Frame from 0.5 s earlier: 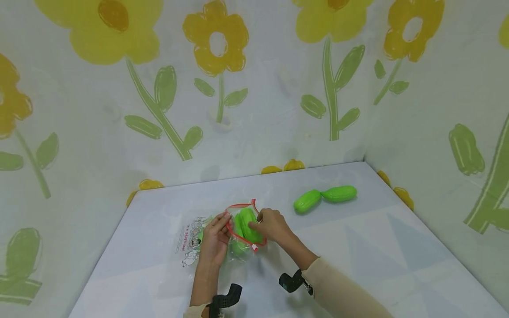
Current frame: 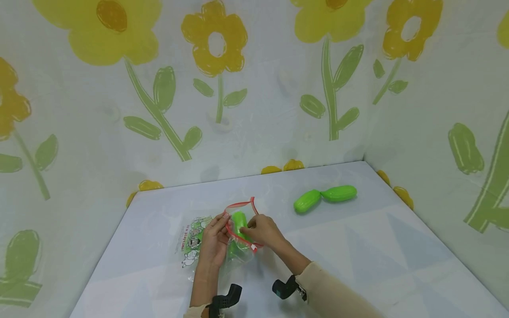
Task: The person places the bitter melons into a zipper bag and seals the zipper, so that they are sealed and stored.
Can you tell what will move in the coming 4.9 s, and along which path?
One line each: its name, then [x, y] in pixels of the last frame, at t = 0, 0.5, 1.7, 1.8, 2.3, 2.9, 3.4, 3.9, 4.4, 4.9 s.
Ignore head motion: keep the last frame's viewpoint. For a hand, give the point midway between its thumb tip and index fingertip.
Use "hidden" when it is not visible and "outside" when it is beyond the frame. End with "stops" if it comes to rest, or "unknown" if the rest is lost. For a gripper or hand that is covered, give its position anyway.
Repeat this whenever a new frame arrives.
green bitter melon: [240, 228] [236, 235] stops
green bitter melon: [308, 201] [308, 201] [306, 203] [306, 203] [302, 201] [293, 204] [285, 208] [272, 208] [258, 216] [252, 225]
right hand: [242, 232] [256, 223] [305, 202] [306, 203] [302, 202] [293, 205] [286, 206] [275, 204] [262, 213] [254, 224]

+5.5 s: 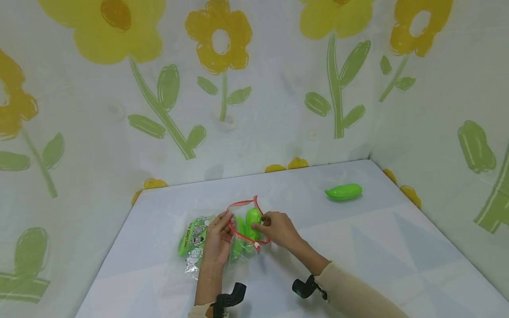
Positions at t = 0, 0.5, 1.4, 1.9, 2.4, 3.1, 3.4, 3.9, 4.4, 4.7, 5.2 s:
green bitter melon: [344, 192] [344, 192] [344, 192] [344, 192] [342, 192] [340, 192] [332, 190] [313, 198] [295, 204] [286, 207] [269, 213]
right hand: [255, 225] [253, 227] [269, 223] [308, 201] [330, 191] [339, 193] [331, 192] [313, 197] [297, 202] [288, 204] [273, 209]

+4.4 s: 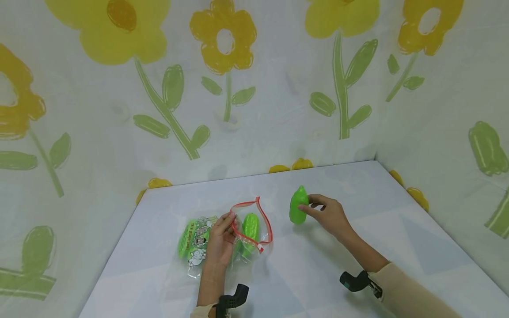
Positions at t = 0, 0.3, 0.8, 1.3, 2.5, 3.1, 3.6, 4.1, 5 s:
clear zipper bag with red seal: [224, 240] [225, 240] [225, 240] [224, 241] [222, 240] [216, 241] stops
green bitter melon: [299, 206] [289, 208] [272, 215] [256, 222] [248, 230] [244, 231] [237, 233] [234, 236] [222, 241]
left hand: [231, 215] [232, 215] [232, 215] [232, 215] [230, 214] [224, 216] stops
right hand: [301, 203] [292, 205] [276, 210] [263, 216] [255, 225] [251, 231] [247, 235] [244, 234] [248, 205]

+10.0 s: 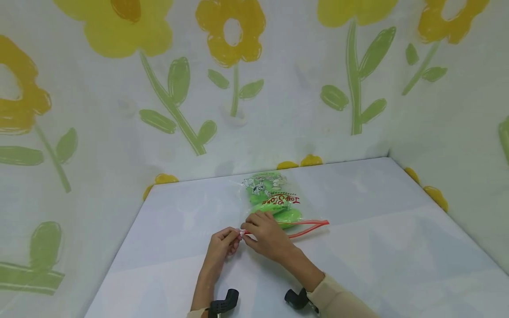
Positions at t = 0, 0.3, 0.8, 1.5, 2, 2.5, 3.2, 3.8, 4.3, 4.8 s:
right hand: [241, 234] [240, 234] [243, 234] [247, 234] [252, 235] [254, 236] [261, 237] [271, 236] [276, 235] [283, 236]

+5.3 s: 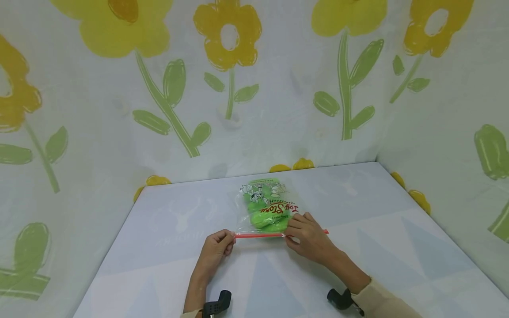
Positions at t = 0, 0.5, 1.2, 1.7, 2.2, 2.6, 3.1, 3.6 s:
right hand: [284, 239] [290, 238] [299, 237] [304, 236] [308, 236] [311, 237] [315, 236] [318, 236]

